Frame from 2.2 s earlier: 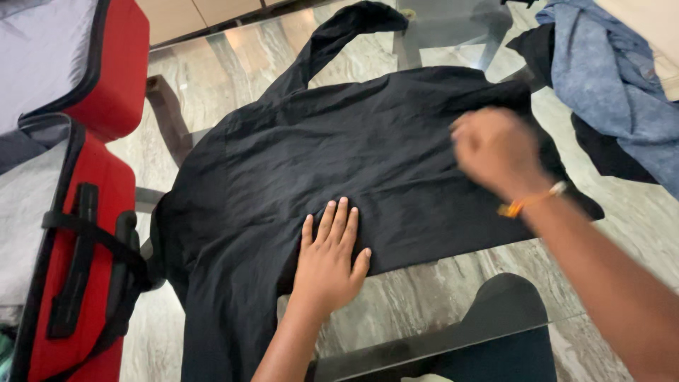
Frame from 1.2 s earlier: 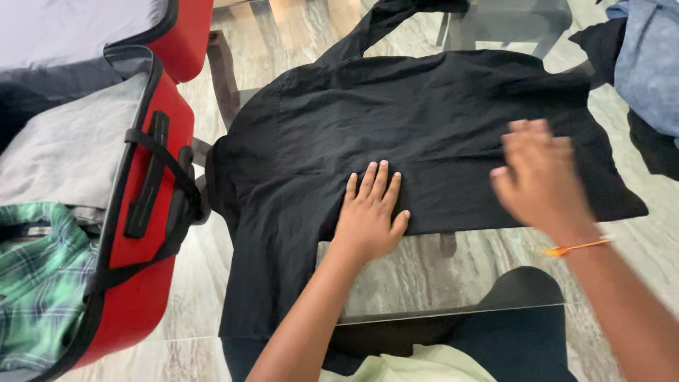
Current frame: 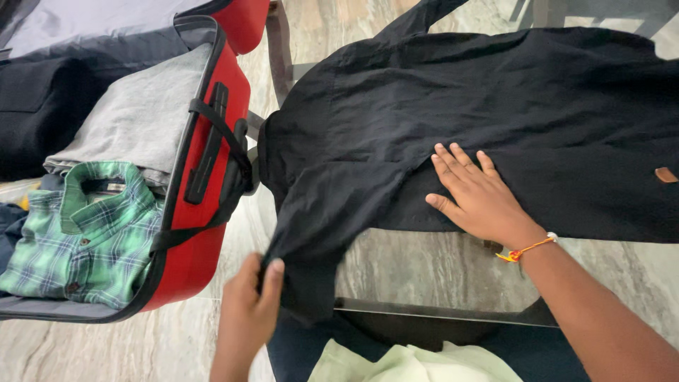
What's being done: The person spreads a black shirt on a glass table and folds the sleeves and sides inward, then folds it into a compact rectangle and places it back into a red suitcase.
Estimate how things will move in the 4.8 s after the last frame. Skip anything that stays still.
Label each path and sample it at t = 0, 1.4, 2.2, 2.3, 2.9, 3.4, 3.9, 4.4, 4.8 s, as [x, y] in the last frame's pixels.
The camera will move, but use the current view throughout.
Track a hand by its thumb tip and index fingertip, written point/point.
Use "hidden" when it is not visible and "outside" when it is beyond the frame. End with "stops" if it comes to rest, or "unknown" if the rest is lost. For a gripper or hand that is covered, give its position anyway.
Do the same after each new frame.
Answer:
black long-sleeved shirt: [467, 129] [473, 133] [471, 136] [473, 135] [456, 143] [463, 141] [457, 144] [459, 141] [463, 139]
left hand: [276, 263]/[271, 266] [343, 156]/[314, 99] [315, 202]/[327, 188] [318, 210]/[331, 194] [322, 231]/[332, 215] [325, 227]/[334, 210] [330, 228]/[336, 208] [397, 147]/[388, 131] [397, 152]/[392, 144]
right hand: [429, 200]/[435, 156] [608, 82]/[597, 64] outside outside [655, 199]/outside outside [663, 181]/outside outside outside

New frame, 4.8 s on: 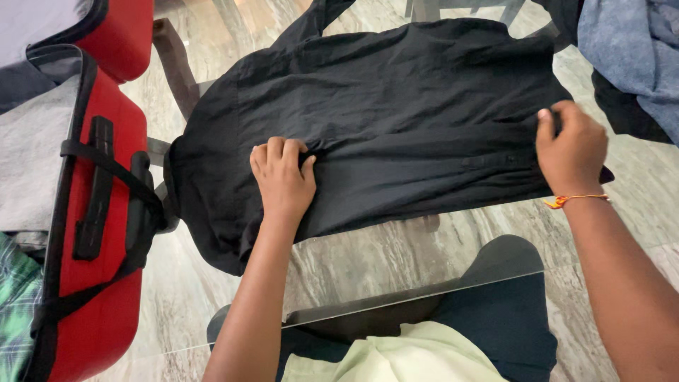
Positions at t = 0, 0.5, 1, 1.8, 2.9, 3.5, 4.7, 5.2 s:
black long-sleeved shirt: [377, 133] [378, 126] [374, 129] [369, 142] [356, 184] [361, 178] [364, 194] [377, 200]
left hand: [310, 158]/[304, 151] [381, 183]/[378, 150] [392, 208]/[381, 152] [323, 214]/[299, 167] [283, 163]/[269, 136] [231, 113]/[225, 102] [227, 135]/[223, 128] [241, 191]/[228, 186]
right hand: [547, 119]/[554, 120] [463, 143]/[464, 137] [417, 201]/[414, 154] [474, 186]/[471, 143] [471, 92]/[470, 86] [464, 58]/[463, 53] [512, 72]/[507, 64] [533, 131]/[530, 121]

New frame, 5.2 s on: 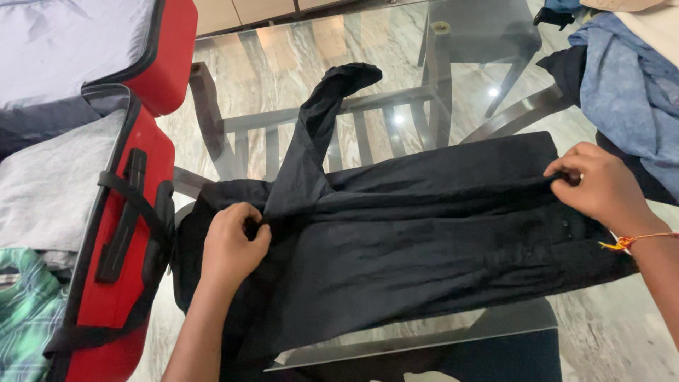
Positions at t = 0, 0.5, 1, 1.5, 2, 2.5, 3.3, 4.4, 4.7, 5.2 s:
left hand: [267, 225]/[255, 219] [264, 230]/[258, 221] [338, 189]/[342, 182] [380, 218]/[366, 178] [380, 217]/[366, 179] [382, 216]/[366, 177] [380, 215]/[363, 177] [324, 140]/[302, 139] [354, 148]/[345, 135] [398, 358]/[381, 361]
right hand: [553, 184]/[550, 174] [551, 194]/[552, 184] [441, 180]/[443, 161] [409, 216]/[410, 173] [472, 196]/[486, 154] [505, 178]/[526, 141] [400, 218]/[396, 180] [444, 197]/[452, 162] [447, 198]/[455, 162] [425, 201]/[413, 197]

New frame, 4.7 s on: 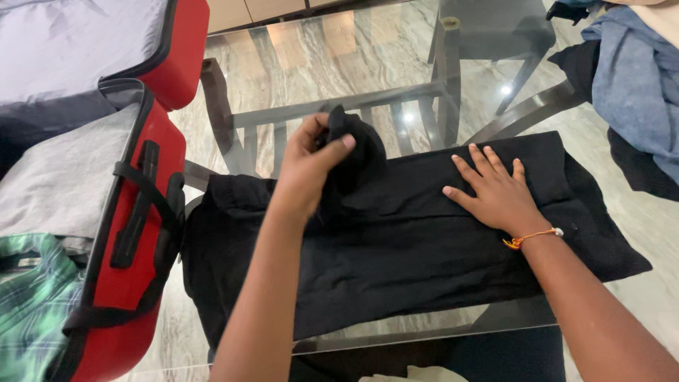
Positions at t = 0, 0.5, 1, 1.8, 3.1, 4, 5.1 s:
black long-sleeved shirt: [398, 233] [393, 236] [388, 242] [385, 244] [407, 238] [387, 236] [391, 234]
left hand: [351, 141]/[343, 129] [389, 345]/[372, 347] [396, 349]/[387, 330] [414, 351]/[386, 324] [262, 210]/[263, 204] [324, 196]/[317, 177] [399, 207]/[387, 172]
right hand: [448, 193]/[457, 157] [422, 195]/[411, 191] [462, 302]/[461, 275] outside/[413, 305] [572, 161]/[583, 131] [525, 158]/[533, 129] [398, 207]/[396, 176]

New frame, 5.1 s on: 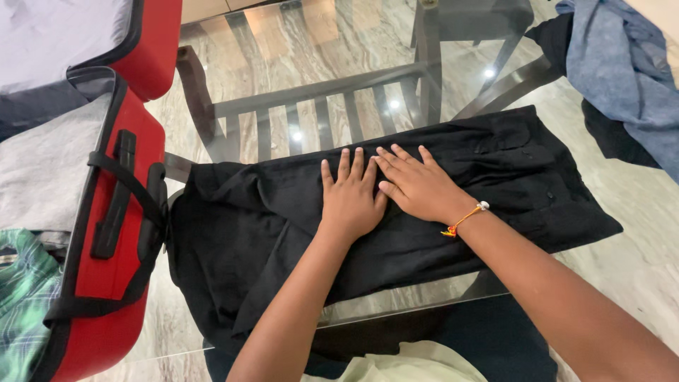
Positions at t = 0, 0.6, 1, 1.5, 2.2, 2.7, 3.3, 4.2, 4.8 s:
left hand: [383, 190]/[370, 156] [365, 188]/[340, 155] [291, 190]/[268, 162] [316, 177]/[282, 135] [384, 203]/[367, 162] [389, 203]/[367, 163] stops
right hand: [383, 190]/[379, 159] [430, 180]/[434, 141] [431, 181]/[435, 144] [430, 180]/[435, 143] [383, 190]/[381, 155] [430, 167]/[435, 131] [477, 140]/[469, 123] [534, 143]/[568, 159] [539, 165]/[541, 138]

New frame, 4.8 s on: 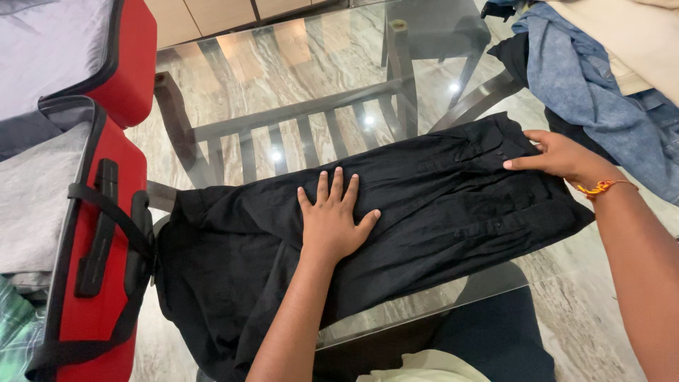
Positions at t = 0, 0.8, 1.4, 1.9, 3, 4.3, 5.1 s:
black long-sleeved shirt: [366, 228] [340, 245] [320, 246] [320, 246] [320, 243] [312, 240] [324, 241]
left hand: [376, 213]/[353, 175] [377, 213]/[354, 176] [372, 215]/[349, 178] [401, 193]/[369, 174] [416, 160]/[379, 134] [416, 189]/[401, 156] [406, 207]/[405, 205]
right hand: [509, 169]/[508, 144] [434, 179]/[427, 138] [440, 164]/[434, 150] [427, 215]/[431, 175] [424, 218]/[426, 173] [428, 218]/[427, 198] [425, 285]/[424, 276]

